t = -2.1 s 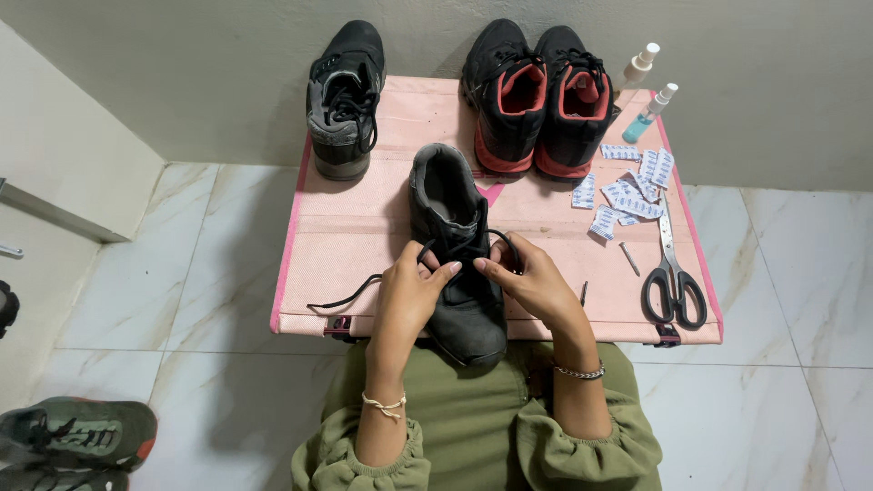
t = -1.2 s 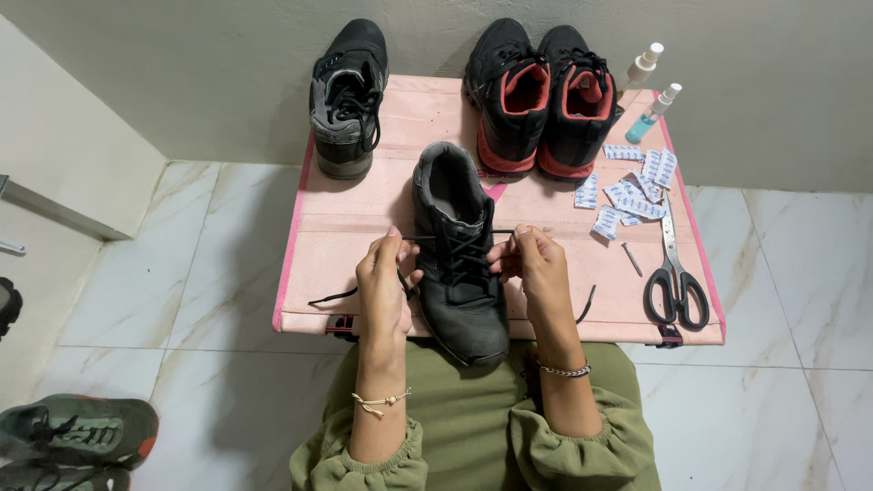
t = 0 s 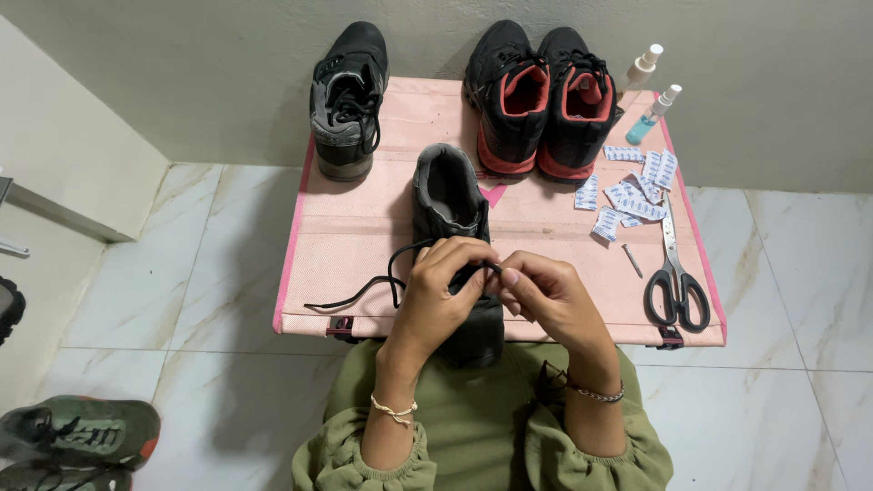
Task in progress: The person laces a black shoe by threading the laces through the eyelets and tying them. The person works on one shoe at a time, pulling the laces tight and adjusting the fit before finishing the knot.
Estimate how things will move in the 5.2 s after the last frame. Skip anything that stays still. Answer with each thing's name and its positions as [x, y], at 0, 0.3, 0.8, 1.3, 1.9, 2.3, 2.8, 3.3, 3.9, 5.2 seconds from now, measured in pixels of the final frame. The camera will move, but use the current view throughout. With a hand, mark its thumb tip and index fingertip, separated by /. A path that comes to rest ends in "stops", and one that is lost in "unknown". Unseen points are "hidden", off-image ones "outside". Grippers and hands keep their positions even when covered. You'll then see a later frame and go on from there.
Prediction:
black shoelace: [467, 263] [466, 254] [456, 262] [468, 246] [458, 256] [470, 257] [479, 263] [453, 264] [474, 255] [482, 247]
left hand: [492, 267]/[501, 262] [426, 235]/[441, 239] [422, 238]/[454, 248] [435, 239]/[449, 281] [351, 232]/[388, 231] [487, 287]/[494, 281] [470, 257]/[485, 231] [393, 232]/[411, 210] [473, 241]/[471, 240] [474, 224]/[475, 223]
right hand: [503, 270]/[494, 293] [544, 236]/[526, 253] [481, 264]/[479, 230] [535, 245]/[516, 230] [496, 241]/[505, 254] [495, 248]/[476, 255] [464, 282]/[460, 308] [438, 295]/[443, 323] [480, 240]/[491, 217] [489, 235]/[492, 215]

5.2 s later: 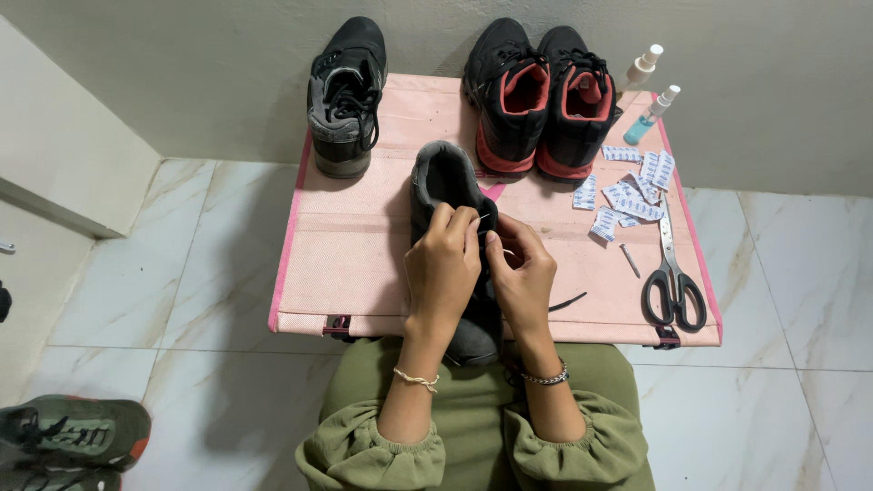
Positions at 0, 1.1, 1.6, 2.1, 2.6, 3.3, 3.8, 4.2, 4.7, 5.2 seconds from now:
black shoelace: [483, 245] [490, 249] [490, 245] [497, 244] [497, 241] [502, 243] [505, 246] [491, 254] stops
right hand: [490, 234]/[492, 213] [497, 227]/[495, 213] [497, 225]/[499, 225] [590, 222]/[574, 224] [522, 229]/[513, 239] [573, 216]/[556, 227] [573, 223]/[556, 234] [502, 228]/[506, 219] [502, 230]/[505, 220] [500, 230]/[501, 226]

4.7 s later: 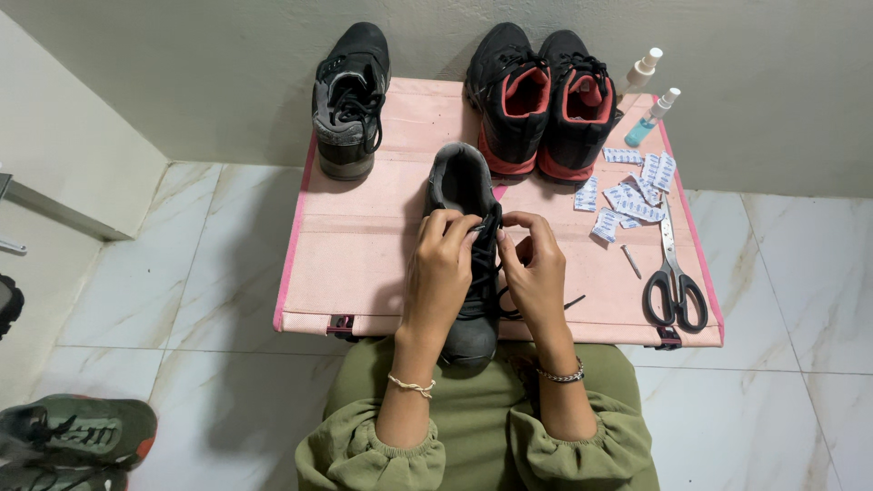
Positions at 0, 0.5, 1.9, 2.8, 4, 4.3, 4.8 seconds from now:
black shoelace: [491, 256] [491, 256] [503, 259] [503, 259] [458, 238] [489, 247] [493, 243]
left hand: [470, 231]/[479, 222] [470, 219]/[467, 224] [496, 273]/[510, 243] [504, 256]/[509, 245] [322, 227]/[349, 208] [490, 242]/[497, 256] [498, 242]/[502, 225]
right hand: [502, 232]/[505, 222] [501, 231]/[502, 227] [514, 240]/[511, 219] [498, 246]/[501, 220] [507, 235]/[503, 251] [506, 239]/[489, 215] [485, 252]/[479, 259]

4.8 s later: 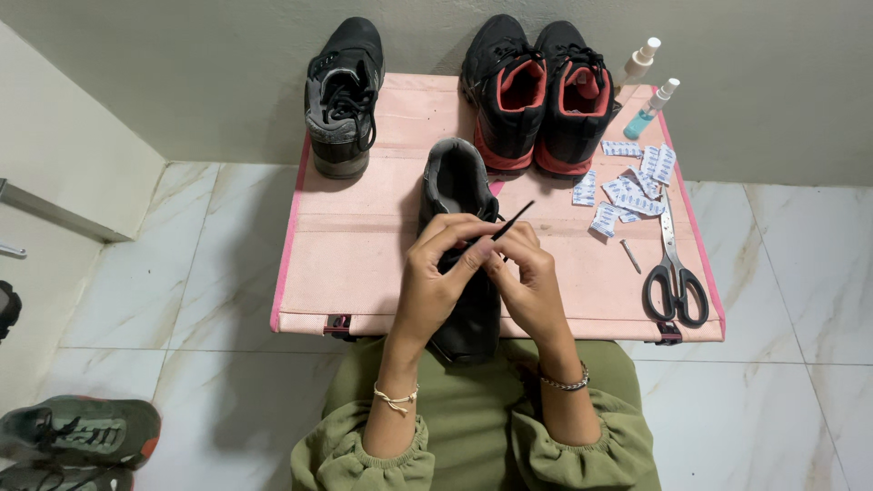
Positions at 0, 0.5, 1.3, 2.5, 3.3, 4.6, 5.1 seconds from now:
black shoelace: [488, 240] [482, 239] [468, 240] [447, 231] [449, 224] [458, 230] [462, 236]
left hand: [493, 240]/[496, 222] [486, 235]/[489, 237] [452, 224]/[428, 213] [431, 227]/[432, 224] [388, 209]/[393, 211] [371, 207]/[392, 221] [442, 218]/[433, 228]
right hand: [481, 249]/[475, 256] [482, 263]/[473, 256] [478, 232]/[480, 224] [457, 221]/[456, 218] [459, 220]/[450, 209] [510, 217]/[502, 221] [501, 216]/[499, 217]

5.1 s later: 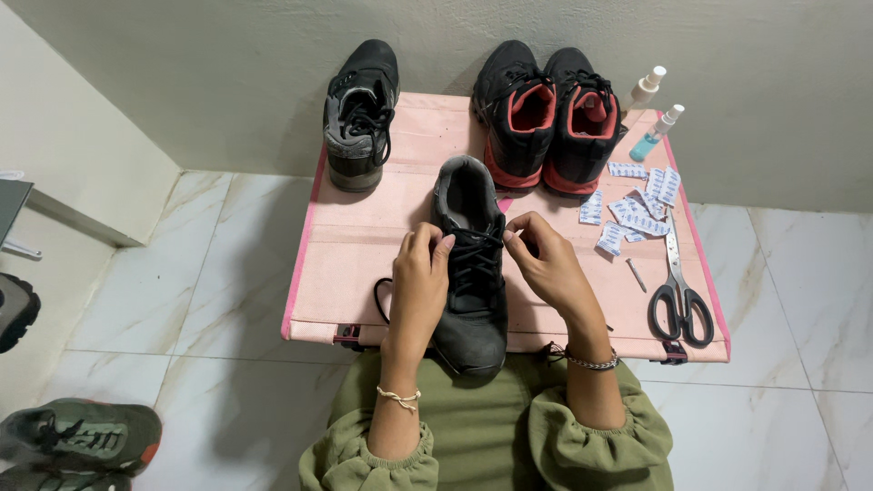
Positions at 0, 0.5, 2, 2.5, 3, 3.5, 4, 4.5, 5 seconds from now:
black shoelace: [471, 251] [469, 247] [475, 242] [496, 233] [481, 244] stops
left hand: [452, 233]/[442, 242] [452, 237]/[432, 232] [429, 212]/[447, 227] [480, 239]/[507, 228] [486, 241]/[478, 240] [477, 225]/[461, 230] [473, 219]/[460, 233] [425, 210]/[429, 219] [466, 223]/[453, 243]
right hand: [508, 233]/[506, 234] [476, 240]/[495, 228] [554, 203]/[539, 217] [514, 223]/[514, 197] [490, 246]/[488, 228] [475, 260]/[482, 243] [469, 248]/[491, 246] [520, 240]/[529, 262] [514, 240]/[522, 260]

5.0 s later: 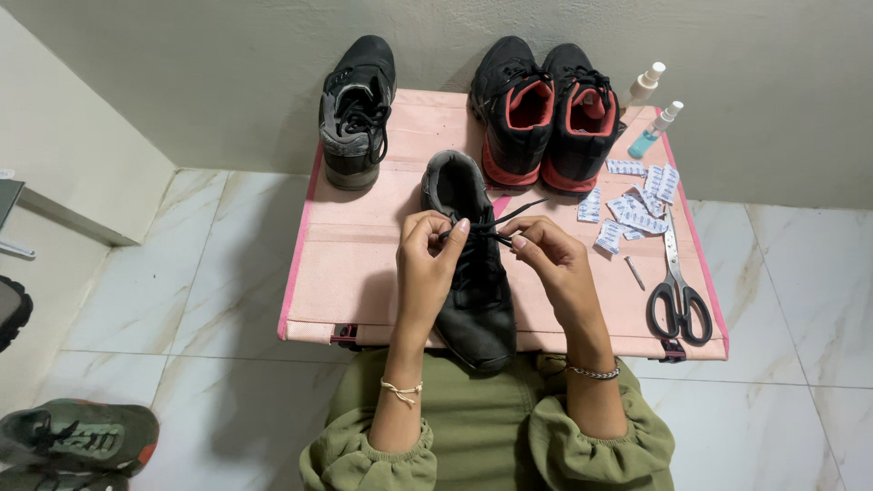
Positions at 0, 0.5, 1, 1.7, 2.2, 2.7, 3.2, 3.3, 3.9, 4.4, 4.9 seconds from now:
left hand: [464, 221]/[451, 241] [420, 209]/[424, 233] [403, 206]/[415, 229] [478, 224]/[481, 216] [473, 237]/[497, 227] [479, 244]/[495, 231] [484, 245]/[472, 249] [483, 242]/[470, 249] [484, 230]/[475, 232] [478, 224]/[461, 235] [427, 206]/[425, 217]
right hand: [513, 239]/[521, 259] [521, 225]/[526, 243] [535, 222]/[531, 233] [534, 213]/[527, 223] [503, 236]/[503, 223] [486, 241]/[485, 233] [486, 223]/[492, 211] [486, 224]/[491, 222] [487, 243]/[485, 238] [479, 248]/[498, 239] [481, 257]/[503, 275]

